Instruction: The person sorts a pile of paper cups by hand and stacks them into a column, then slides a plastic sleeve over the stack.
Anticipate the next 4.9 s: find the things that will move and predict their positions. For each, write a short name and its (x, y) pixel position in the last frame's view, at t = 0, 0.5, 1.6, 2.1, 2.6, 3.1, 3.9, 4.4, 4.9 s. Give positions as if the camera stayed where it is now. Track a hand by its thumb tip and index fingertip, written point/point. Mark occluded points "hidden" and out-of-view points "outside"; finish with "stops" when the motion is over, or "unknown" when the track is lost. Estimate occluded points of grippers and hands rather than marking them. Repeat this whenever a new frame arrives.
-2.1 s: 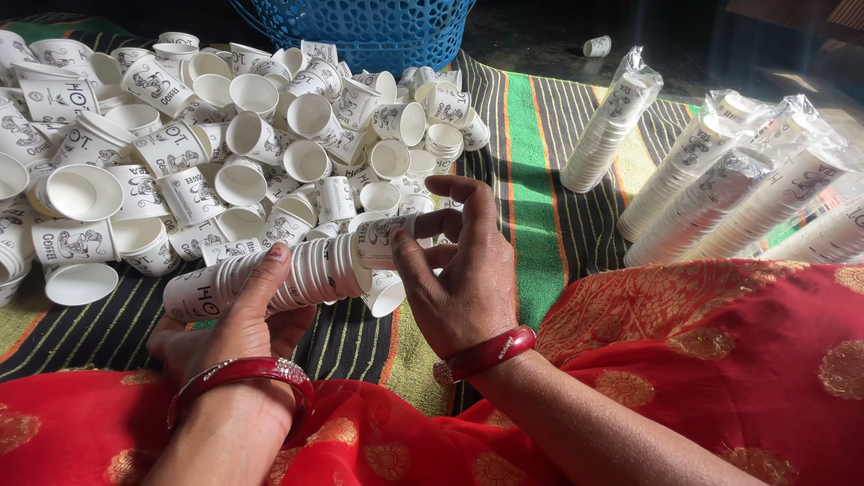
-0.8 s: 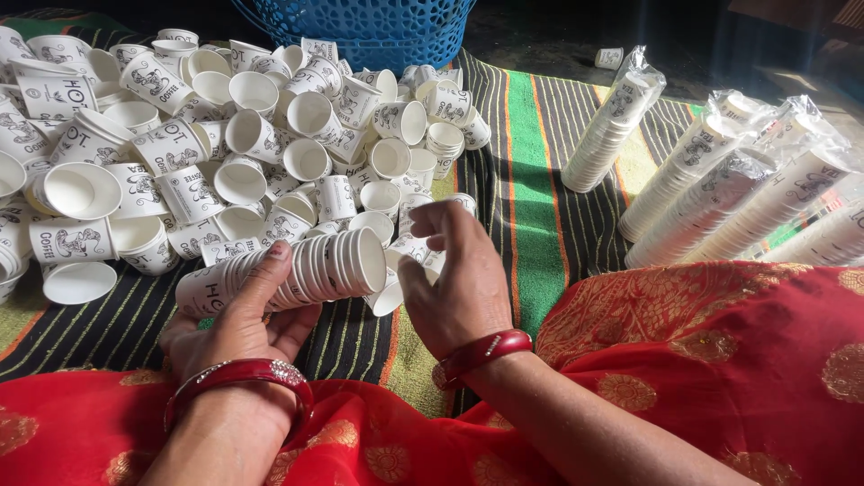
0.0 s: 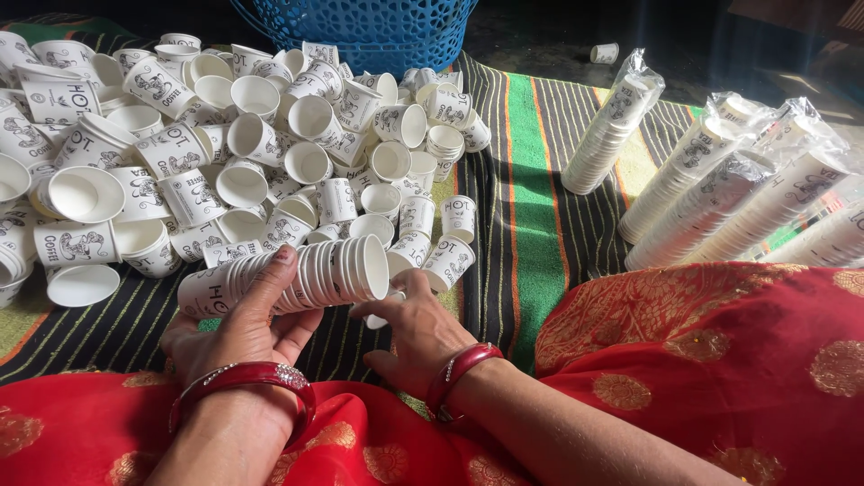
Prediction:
white printed paper cup: (382, 311) (420, 253) (389, 273) (389, 273) hidden hidden hidden hidden hidden
white printed paper cup: (448, 261) (448, 261) (448, 261) (448, 261) (448, 260) (430, 280) (405, 233) (399, 244) (390, 264)
left hand: (291, 259)/(207, 283) (282, 257)/(196, 289) (290, 260)/(196, 284) (291, 261)/(198, 285) (296, 261)/(204, 281) (296, 261)/(202, 282) (288, 260)/(191, 288) stops
right hand: (375, 362)/(358, 312) (412, 247)/(455, 220) (347, 284)/(385, 240) (346, 281)/(384, 240) (449, 261)/(496, 227) (438, 270)/(457, 246) (411, 242)/(432, 202) (418, 246)/(433, 204) (390, 270)/(402, 218)

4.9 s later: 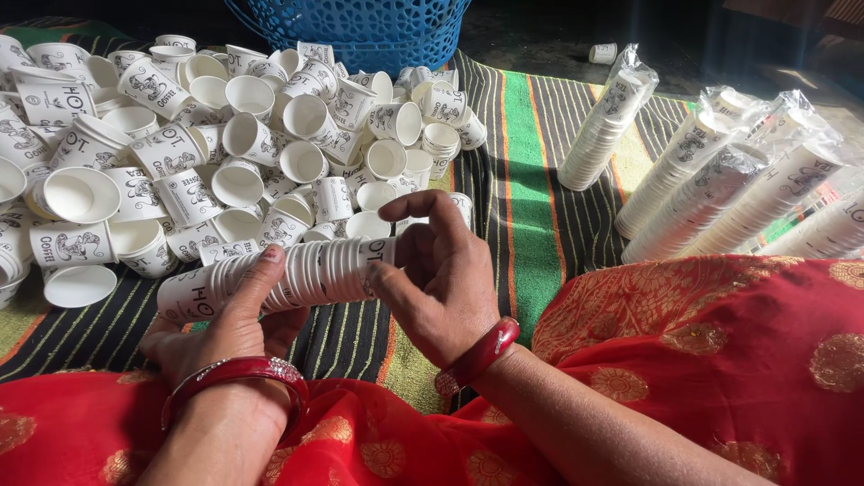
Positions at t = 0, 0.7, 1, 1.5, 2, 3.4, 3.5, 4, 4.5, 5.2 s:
stack of nested paper cups: (270, 279) (278, 273) (281, 275) (281, 280) (277, 280) (263, 262) (261, 261) (277, 265) (292, 265) (314, 255)
white printed paper cup: (395, 262) (395, 262) (395, 262) (403, 267) (409, 271) (381, 230) (379, 231) (355, 228) (344, 237) hidden
left hand: (279, 257)/(185, 287) (273, 256)/(199, 277) (278, 258)/(197, 280) (283, 261)/(192, 287) (285, 265)/(183, 289) (263, 241)/(172, 274) (264, 243)/(174, 268) (280, 255)/(185, 277) (287, 250)/(227, 241) (270, 294)/(229, 295)
right hand: (382, 268)/(394, 216) (411, 207)/(432, 195) (399, 258)/(413, 213) (380, 312)/(404, 241) (419, 266)/(422, 246) (421, 217)/(400, 203) (417, 223)/(398, 212) (407, 247)/(385, 227) (402, 244)/(380, 255) (428, 74)/(462, 55)

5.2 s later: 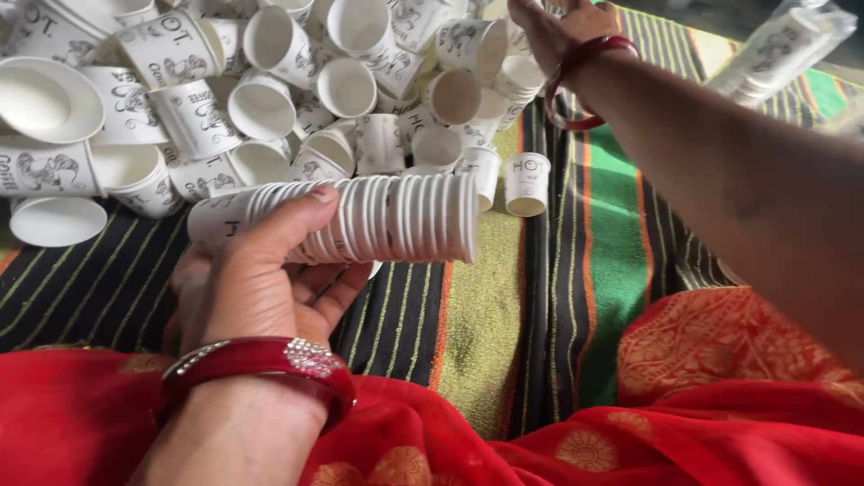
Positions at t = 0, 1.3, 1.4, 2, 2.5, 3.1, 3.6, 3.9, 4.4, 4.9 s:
stack of nested paper cups: (333, 221) (322, 239) (320, 238) (328, 243) (348, 237) (385, 256) (381, 253) (370, 246) (328, 233) (323, 232)
white printed paper cup: hidden hidden hidden hidden hidden hidden hidden hidden (494, 252) (510, 231)
left hand: (278, 266)/(227, 258) (325, 221)/(209, 225) (321, 219)/(205, 227) (331, 222)/(200, 224) (335, 221)/(221, 206) (372, 228)/(286, 221) (363, 235)/(276, 210) (353, 228)/(256, 204) (332, 216)/(201, 211) (335, 221)/(191, 228)
right hand: (504, 6)/outside (437, 204)/(437, 200) (448, 129)/(466, 127) (427, 211)/(473, 171) (394, 382)/(399, 286) (426, 317)/(435, 300) (418, 300)/(420, 271) (415, 291)/(463, 225) (513, 235)/(546, 200) (529, 223)/(565, 178)

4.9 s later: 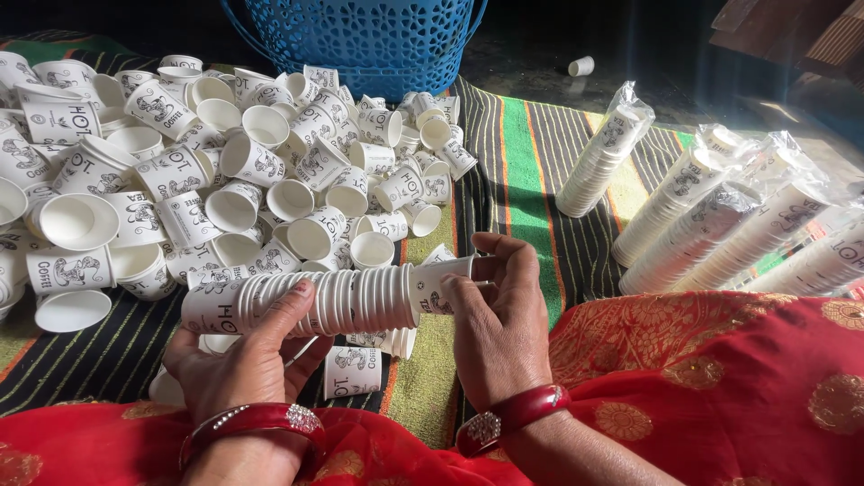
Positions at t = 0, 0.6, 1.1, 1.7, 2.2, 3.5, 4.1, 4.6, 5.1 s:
stack of nested paper cups: (300, 302) (298, 315) (313, 320) (316, 314) (312, 312) (296, 305) (293, 301) stops
white printed paper cup: (443, 286) (438, 314) (423, 335) hidden hidden hidden hidden hidden hidden
white printed paper cup: hidden hidden hidden hidden hidden (489, 286) (421, 296) (414, 287) hidden
left hand: (307, 294)/(196, 311) (305, 301)/(211, 305) (317, 300)/(219, 304) (309, 297)/(216, 303) (308, 297)/(212, 300) (300, 293)/(196, 308) (301, 294)/(182, 306) (289, 286)/(184, 305) (293, 285)/(187, 297)
right hand: (454, 279)/(481, 242) (463, 296)/(475, 268) (445, 297)/(435, 303) (439, 297)/(449, 314) (396, 325)/(412, 308) (502, 254)/(532, 256) (429, 292)/(437, 274) (436, 261)/(454, 246) (403, 314)/(440, 304)

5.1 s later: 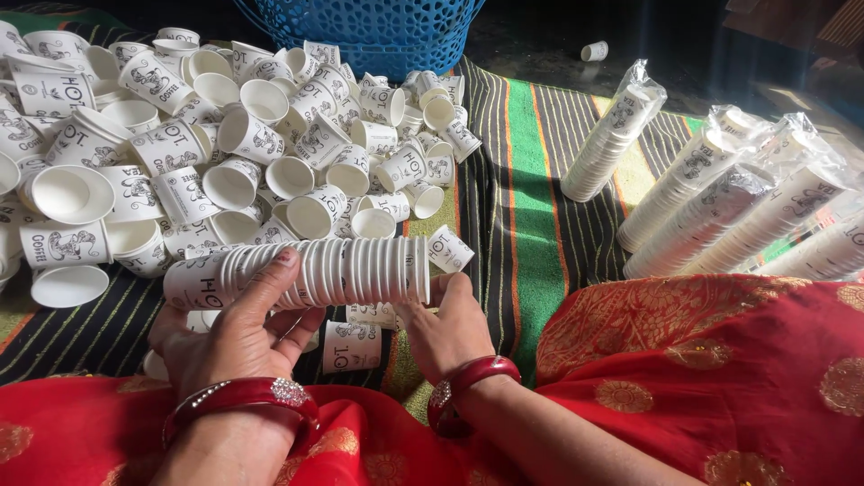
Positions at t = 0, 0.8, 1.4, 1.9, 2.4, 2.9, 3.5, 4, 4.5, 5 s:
stack of nested paper cups: (297, 275) (309, 278) (299, 274) (294, 276) (296, 278) (304, 277) (283, 257) (292, 260) (288, 264) (261, 263)
white printed paper cup: (374, 315) (374, 315) (445, 254) (464, 249) (453, 250) (434, 269) hidden hidden hidden hidden
white printed paper cup: hidden hidden (367, 301) (367, 301) (367, 301) (367, 301) (367, 301) (367, 301) (423, 280) (458, 227)
left hand: (292, 261)/(184, 273) (304, 267)/(202, 269) (290, 260)/(196, 275) (288, 262)/(186, 278) (293, 265)/(191, 285) (299, 265)/(194, 274) (246, 250)/(222, 254) (265, 247)/(221, 254) (270, 254)/(192, 265) (253, 253)/(150, 279)
right hand: (403, 296)/(441, 287) (408, 303)/(406, 278) (434, 243)/(468, 234) (486, 229)/(513, 219) (468, 239)/(486, 219) (430, 246)/(432, 242) (444, 227)/(462, 219) (360, 322)/(370, 271) (398, 276)/(419, 265) (461, 215)/(469, 226)

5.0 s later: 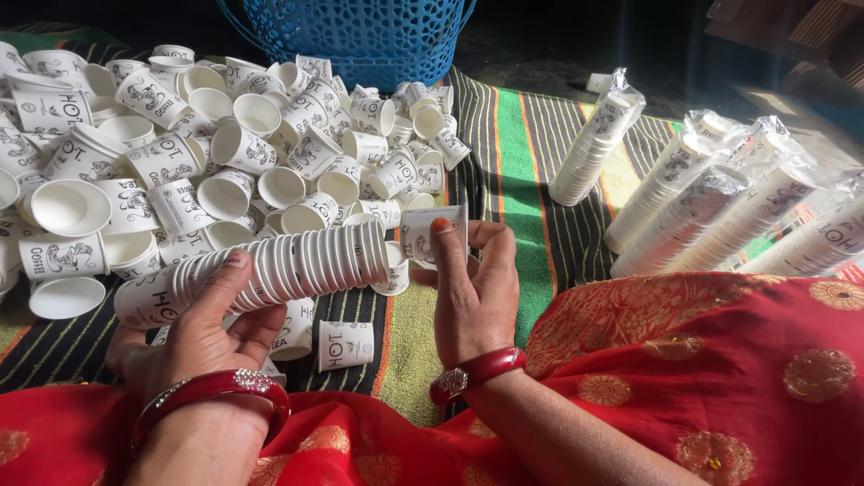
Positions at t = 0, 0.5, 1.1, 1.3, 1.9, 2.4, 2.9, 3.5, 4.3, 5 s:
white printed paper cup: (433, 236) (388, 256) hidden hidden hidden hidden hidden hidden hidden hidden
white printed paper cup: (346, 344) (346, 344) (346, 344) (346, 344) (342, 355) (352, 316) (436, 238) (416, 249) hidden hidden
white printed paper cup: (391, 271) (391, 271) (391, 271) (391, 271) (391, 271) (391, 271) (391, 271) (391, 271) (391, 271) (400, 292)
left hand: (246, 263)/(145, 290) (251, 267)/(144, 287) (231, 261)/(149, 288) (232, 260)/(153, 290) (237, 261)/(158, 279) (234, 263)/(154, 287) (238, 263)/(148, 294) (247, 264)/(138, 300) (233, 261)/(200, 272) (246, 263)/(167, 287)
right hand: (446, 224)/(455, 234) (390, 255)/(407, 228) (396, 283)/(394, 263) (322, 360)/(339, 285) (347, 390)/(339, 320) (344, 325)/(373, 323) (467, 227)/(448, 230) (446, 237)/(429, 233) (423, 245)/(440, 228) (405, 303)/(415, 266)

